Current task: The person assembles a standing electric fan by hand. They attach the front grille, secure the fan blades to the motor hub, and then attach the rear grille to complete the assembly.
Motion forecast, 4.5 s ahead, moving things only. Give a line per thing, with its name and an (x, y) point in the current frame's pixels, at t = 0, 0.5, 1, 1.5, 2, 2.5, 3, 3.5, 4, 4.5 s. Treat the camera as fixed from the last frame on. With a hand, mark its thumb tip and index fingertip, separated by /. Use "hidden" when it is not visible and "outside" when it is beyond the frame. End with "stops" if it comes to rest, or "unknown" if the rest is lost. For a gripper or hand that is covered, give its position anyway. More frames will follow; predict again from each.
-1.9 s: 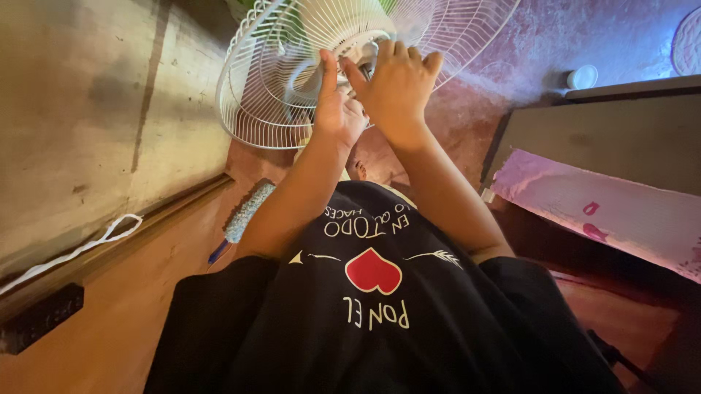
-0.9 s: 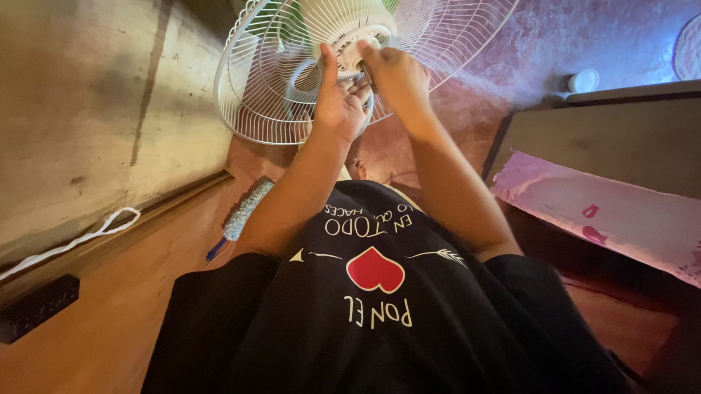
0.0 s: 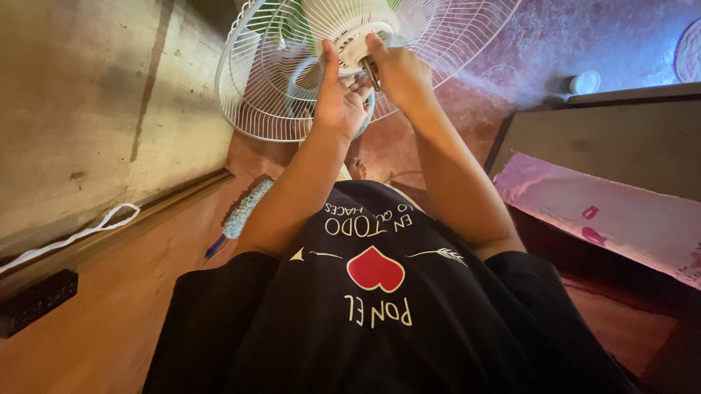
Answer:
standing fan with white rear grille: (348, 16) (346, 13) (343, 4) outside outside (325, 0) (323, 1) (331, 23) stops
white grille locking nut: (359, 53) (358, 53) (347, 49) (351, 49) (346, 43) (336, 44) (336, 45) (343, 36) stops
left hand: (322, 50)/(355, 52) (322, 46)/(363, 56) (319, 44)/(356, 48) (319, 38)/(356, 43) (335, 36)/(360, 45) (335, 33)/(348, 43) (334, 33)/(347, 43) (337, 58)/(357, 70) (374, 57)/(381, 62) (445, 132)/(449, 152)
right hand: (371, 43)/(371, 70) (379, 42)/(360, 75) (360, 41)/(374, 57) (376, 35)/(358, 69) (361, 66)/(354, 84) (345, 74)/(353, 77) (344, 75)/(350, 79) (379, 102)/(370, 118) (410, 136)/(400, 147) (456, 208)/(448, 215)

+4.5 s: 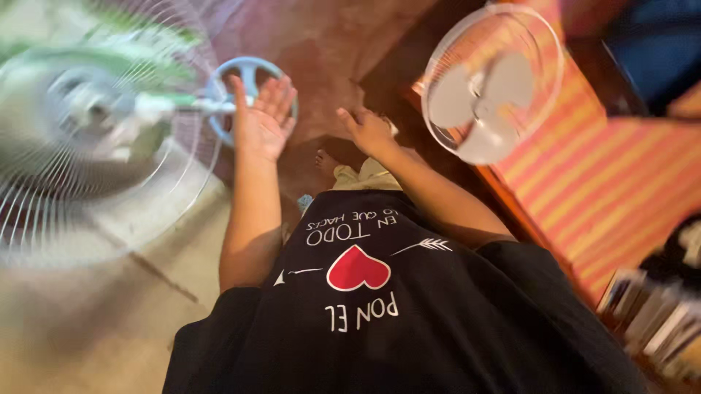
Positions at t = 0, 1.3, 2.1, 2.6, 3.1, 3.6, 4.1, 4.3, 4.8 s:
standing fan with white rear grille: (66, 104) (66, 104) (66, 104) (66, 104) (66, 104) (172, 73) (186, 74) (187, 73) (186, 66)
grey three-blade fan propeller: (482, 107) (461, 102) (386, 60) (293, 52) (281, 71) (277, 88) (308, 82) (310, 78) (302, 82)
left hand: (233, 80)/(275, 79) (428, 95)/(428, 99) (410, 109)/(406, 76) (265, 126)/(251, 109) (104, 170)/(79, 164) (45, 174)/outside (51, 181)/(4, 153) (48, 181)/(2, 155) (45, 178)/outside
right hand: (340, 113)/(351, 119) (481, 109)/(496, 87) (430, 59)/(397, 65) (301, 75)/(272, 83) (242, 106)/(232, 91) (237, 116)/(228, 108) (257, 115)/(256, 112) (264, 123)/(267, 122) (244, 119)/(244, 108)

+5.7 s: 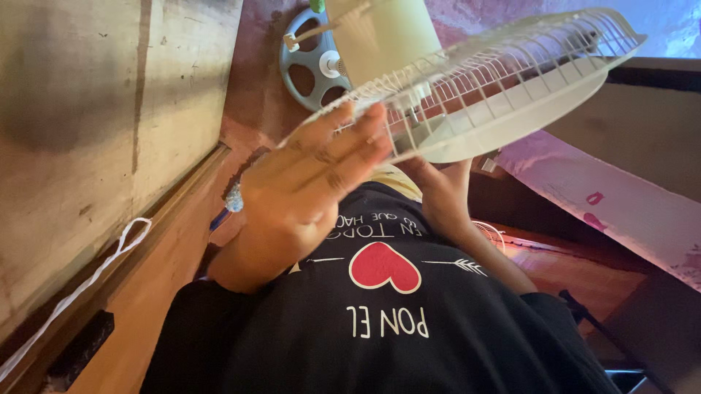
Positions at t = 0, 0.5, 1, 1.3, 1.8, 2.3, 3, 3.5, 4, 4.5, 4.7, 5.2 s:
standing fan with white rear grille: (400, 66) (386, 47) (373, 26) (362, 6) (402, 27) (430, 58) (427, 47) (432, 102) stops
grey three-blade fan propeller: (425, 137) (424, 121) (422, 115) (422, 110) (428, 111) (424, 91) (417, 80) (344, 91) stops
white blade cap knob: hidden hidden hidden hidden hidden hidden hidden hidden (496, 252) (496, 252) (499, 252) (562, 272)
left hand: (354, 150)/(391, 125) (370, 151)/(392, 111) (367, 125)/(378, 73) (348, 118)/(367, 68) (343, 139)/(389, 104) (410, 116)/(472, 79) (442, 95)/(500, 67) (469, 218)/(490, 214) (459, 251)/(471, 245) (460, 259)/(463, 252) (459, 251)/(461, 244) (508, 242)/(502, 241)
right hand: (406, 152)/(417, 127) (417, 153)/(412, 140) (416, 134)/(412, 146) (424, 156)/(421, 169) (418, 132)/(410, 139) (417, 119)/(449, 97) (416, 104)/(449, 85) (439, 203)/(458, 189) (459, 245)/(465, 244) (453, 246)/(466, 235) (463, 243)/(472, 231) (515, 256)/(528, 245)

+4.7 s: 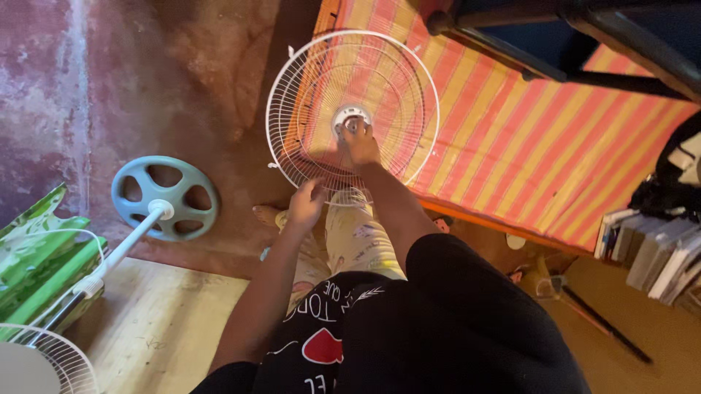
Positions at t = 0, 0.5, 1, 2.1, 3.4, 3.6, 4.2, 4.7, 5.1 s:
grey three-blade fan propeller: (22, 372) (22, 372) (22, 372) (22, 372) (22, 372) (22, 372) (12, 330) outside outside
white blade cap knob: (353, 124) (298, 157) outside outside outside outside outside outside outside
left hand: (326, 189)/(323, 177) (287, 167)/(301, 154) (120, 299)/(154, 261) outside (84, 391)/outside outside outside outside (10, 390)/outside
right hand: (353, 141)/(341, 122) (316, 157)/(307, 124) (208, 320)/(152, 302) outside outside (52, 370)/(25, 350) (18, 365)/outside (41, 357)/(0, 382) (45, 348)/(21, 374)

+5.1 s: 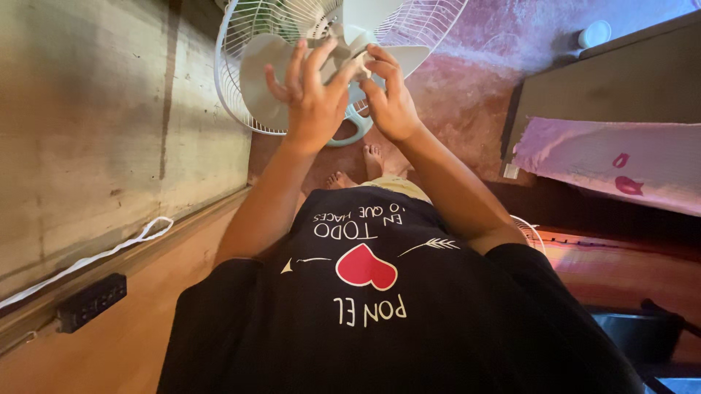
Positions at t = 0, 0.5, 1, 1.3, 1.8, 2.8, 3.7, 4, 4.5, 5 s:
white blade cap knob: (363, 63) (361, 71) (356, 73) (352, 74) (351, 72) (351, 71) (356, 67) (356, 65) stops
left hand: (343, 75)/(354, 60) (347, 83)/(351, 71) (347, 83)/(344, 55) (344, 83)/(346, 56) (343, 82)/(349, 64) (347, 81)/(345, 61) (254, 95)/(228, 76) (253, 97)/(233, 77) stops
right hand: (367, 90)/(362, 82) (365, 94)/(377, 68) (369, 99)/(374, 68) (365, 103)/(360, 69) (364, 105)/(367, 68) (361, 107)/(368, 65) (351, 84)/(376, 56) (349, 85)/(371, 52) (356, 96)/(372, 56) (363, 76)/(384, 47)

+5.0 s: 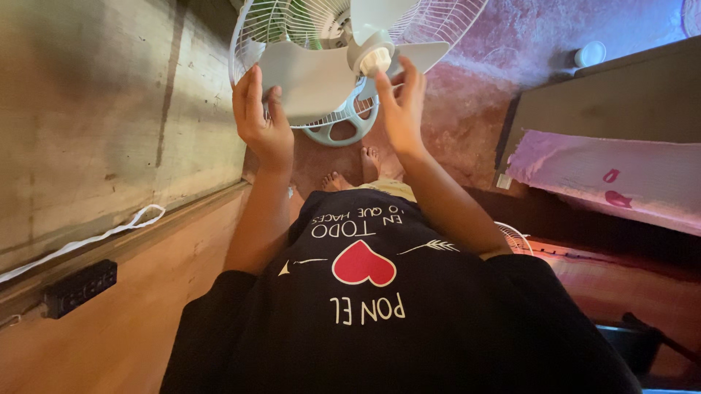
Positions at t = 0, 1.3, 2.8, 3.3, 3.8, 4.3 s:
left hand: (273, 88)/(255, 66) (277, 93)/(262, 71) (308, 110)/(296, 95) (313, 86)/(276, 50) (299, 92)/(307, 73) (253, 124)/(244, 114)
right hand: (377, 76)/(399, 49) (363, 76)/(383, 51) (369, 72)/(395, 56) (370, 81)/(366, 59) (361, 67)/(382, 48) (362, 168)/(364, 157)

